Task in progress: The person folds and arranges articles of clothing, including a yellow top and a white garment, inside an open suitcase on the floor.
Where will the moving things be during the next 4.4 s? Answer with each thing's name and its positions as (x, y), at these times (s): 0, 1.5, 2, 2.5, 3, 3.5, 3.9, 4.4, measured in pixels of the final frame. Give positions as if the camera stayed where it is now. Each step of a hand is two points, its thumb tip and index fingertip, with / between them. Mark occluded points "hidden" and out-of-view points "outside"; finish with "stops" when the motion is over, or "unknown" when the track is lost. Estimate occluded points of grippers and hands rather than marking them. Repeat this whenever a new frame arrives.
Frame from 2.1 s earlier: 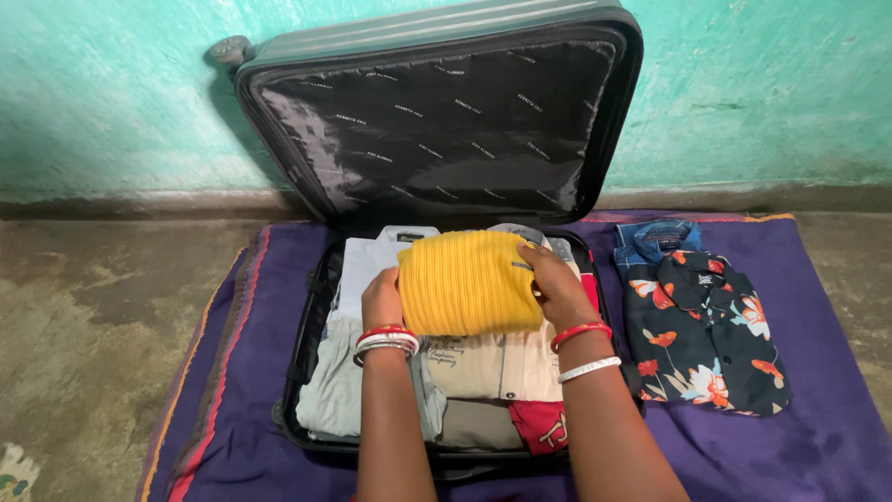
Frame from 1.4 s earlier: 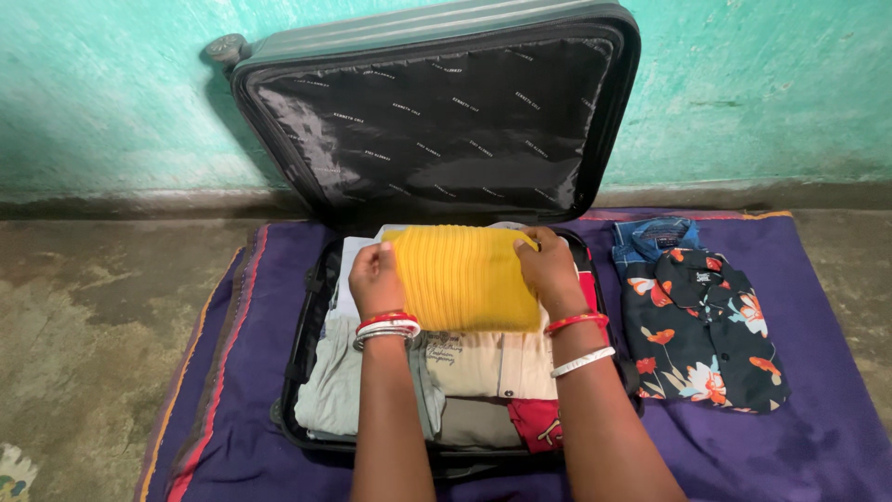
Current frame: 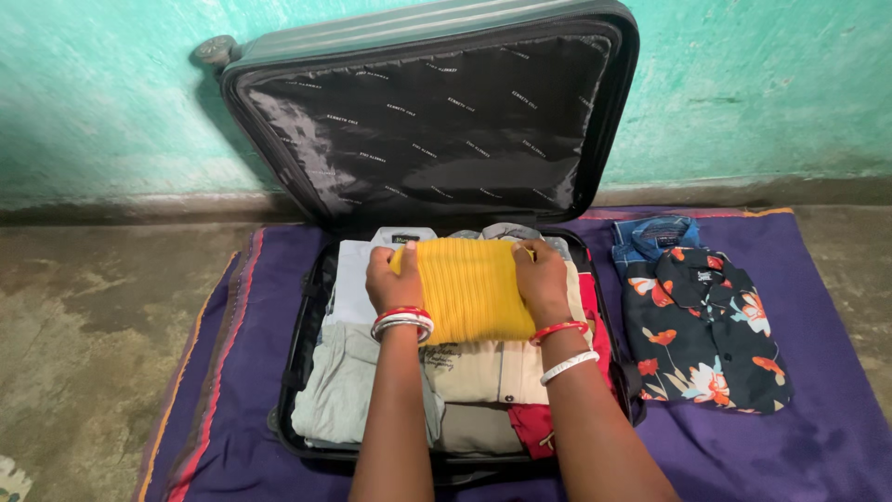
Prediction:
yellow ribbed top: (468, 290) (460, 290) (460, 300) (461, 300) (468, 294) (463, 295) (464, 293) (498, 229)
left hand: (411, 244)/(399, 258) (442, 254)/(425, 239) (435, 267)/(429, 261) (437, 269)/(413, 255) (436, 264)/(407, 264) (414, 247)/(423, 265) (411, 247)/(405, 253) (405, 219)/(411, 234)
right hand: (516, 247)/(518, 247) (466, 255)/(473, 238) (467, 269)/(472, 252) (467, 271)/(472, 253) (482, 263)/(508, 242) (494, 255)/(531, 246) (499, 253)/(496, 260) (496, 221)/(531, 163)

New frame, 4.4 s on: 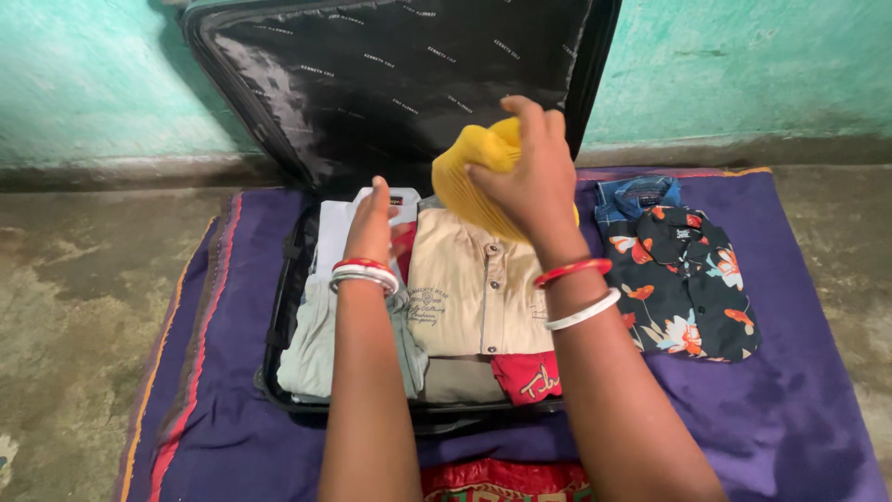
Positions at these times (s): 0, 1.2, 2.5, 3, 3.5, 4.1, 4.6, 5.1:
yellow ribbed top: (477, 179) (449, 255) (444, 250) (499, 210) (652, 193) (669, 205) (667, 171) (656, 169)
left hand: (385, 173)/(392, 191) (418, 255)/(424, 214) (387, 223)/(394, 246) (428, 170)/(423, 176) (570, 159)/(569, 159) (596, 188)/(589, 192) (594, 166)/(590, 166) (595, 167)/(588, 167)
right hand: (475, 171)/(509, 109) (465, 190)/(481, 163) (501, 208)/(491, 222) (558, 173)/(533, 180) (712, 168)/(685, 173) (728, 184)/(702, 194) (712, 160)/(712, 164) (692, 170)/(693, 166)

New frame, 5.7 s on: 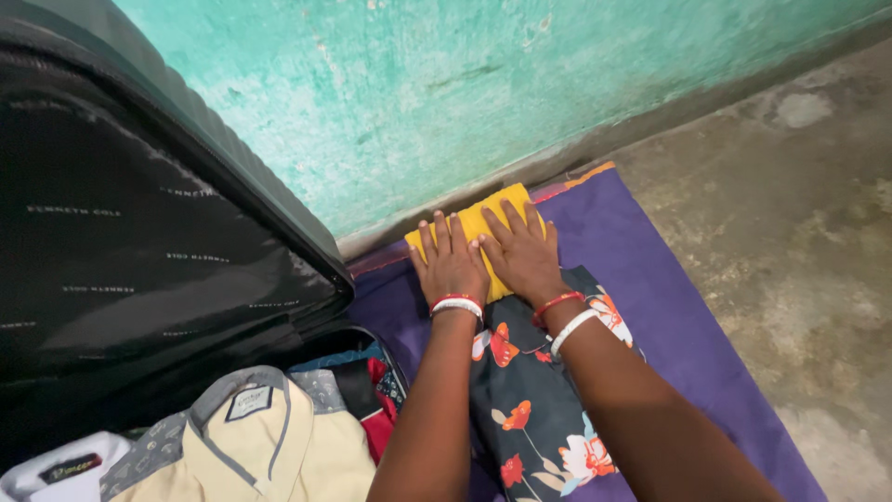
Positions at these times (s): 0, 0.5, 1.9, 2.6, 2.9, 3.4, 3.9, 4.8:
yellow ribbed top: (477, 237) (471, 239) (434, 336) stops
left hand: (474, 242)/(451, 214) (468, 240)/(448, 213) (218, 423)/(191, 383) outside outside outside outside outside
right hand: (482, 243)/(486, 210) (477, 240)/(480, 207) (315, 378)/(326, 356) (249, 482)/(268, 445) outside/(223, 478) outside outside outside

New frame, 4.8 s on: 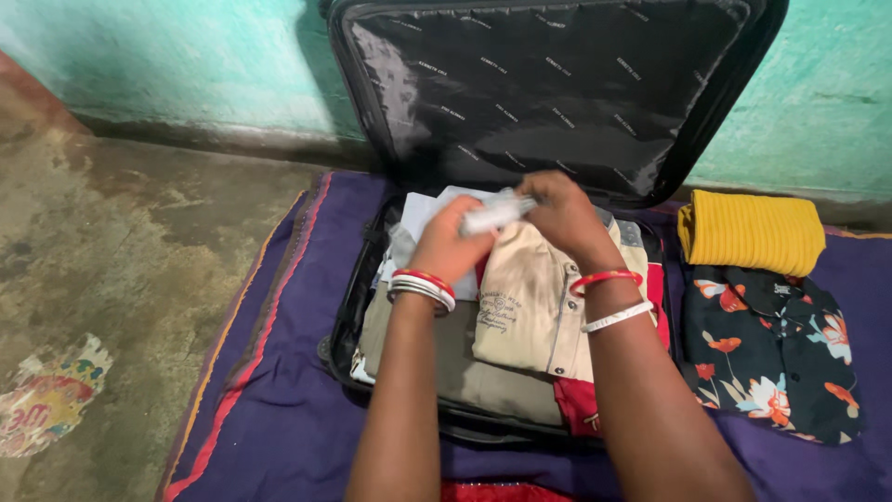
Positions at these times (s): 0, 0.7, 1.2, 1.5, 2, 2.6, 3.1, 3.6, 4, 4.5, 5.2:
light grey-white garment: (496, 212) (506, 279) (530, 268) (523, 280) (530, 278) (515, 278) (492, 279) (489, 281) (490, 275) (508, 270) (491, 281)
left hand: (498, 233)/(485, 208) (484, 269)/(455, 248) (489, 246)/(473, 243) (491, 247)/(473, 243) (551, 267)/(536, 259) (460, 239)/(461, 230) (394, 254)/(410, 240) (402, 261)/(408, 247) (396, 248)/(401, 231) (336, 208)/(342, 188) (349, 223)/(353, 210)
right hand: (527, 213)/(519, 193) (535, 270)/(561, 238) (573, 225)/(598, 192) (567, 274)/(585, 253) (564, 254)/(567, 237) (565, 239)/(566, 224) (567, 275)/(578, 252) (534, 252)/(553, 259) (532, 249)/(536, 252) (655, 183)/(645, 170) (600, 261)/(611, 249)

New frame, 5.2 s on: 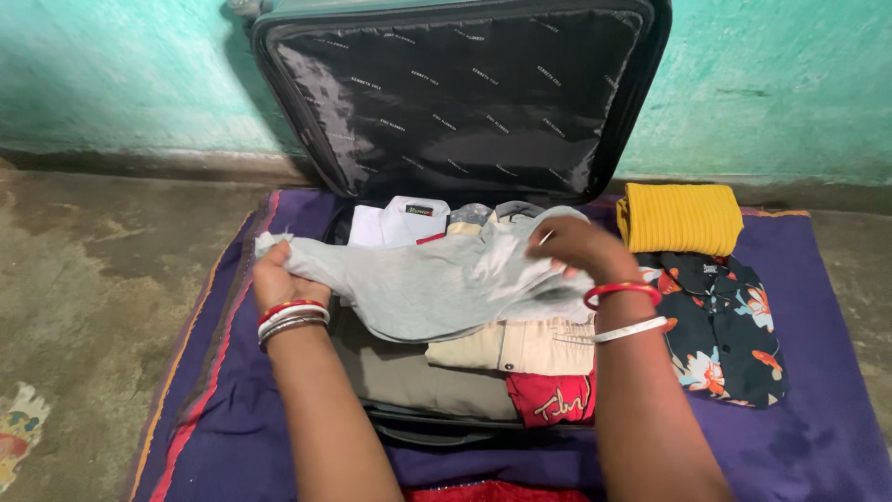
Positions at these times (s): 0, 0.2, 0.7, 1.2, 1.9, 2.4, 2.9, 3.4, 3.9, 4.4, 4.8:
light grey-white garment: (439, 283) (439, 285) (446, 275) (484, 268) (458, 294) (456, 269) (467, 199) (460, 188) (468, 238) stops
left hand: (286, 240)/(290, 227) (297, 243)/(299, 237) (420, 252)/(399, 226) (373, 266)/(368, 251) (371, 258)/(358, 263) (365, 277)/(361, 264) (346, 224)/(347, 208) (313, 206)/(312, 189) (304, 283)/(320, 285) (335, 258)/(342, 248) (344, 270)/(340, 264)
right hand: (536, 253)/(546, 241) (508, 325)/(514, 300) (523, 245)/(522, 246) (549, 183)/(557, 177) (530, 321)/(528, 278) (525, 236)/(535, 209) (587, 194)/(582, 179) (631, 170)/(616, 156) (617, 244)/(605, 240) (605, 234)/(604, 227) (577, 228)/(574, 221)

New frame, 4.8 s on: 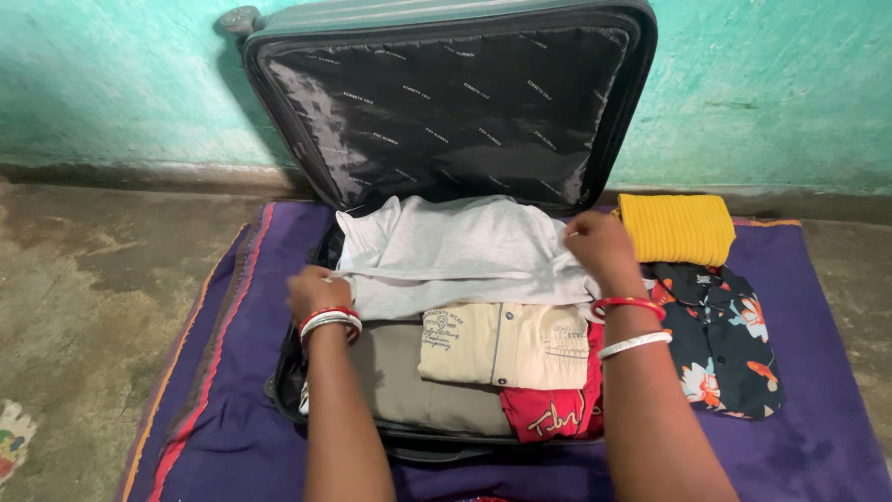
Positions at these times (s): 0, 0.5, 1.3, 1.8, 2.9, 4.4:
light grey-white garment: (460, 255) (460, 257) (468, 235) (487, 239) (458, 293) (460, 300)
left hand: (336, 286)/(332, 279) (379, 322)/(379, 285) (327, 264)/(334, 253) (417, 296)/(422, 268) (355, 330)/(350, 336) (352, 272)/(343, 260)
right hand: (569, 241)/(566, 234) (507, 297)/(503, 289) (548, 200)/(545, 190) (554, 203)/(551, 195) (532, 293)/(528, 298) (517, 239)/(528, 246)

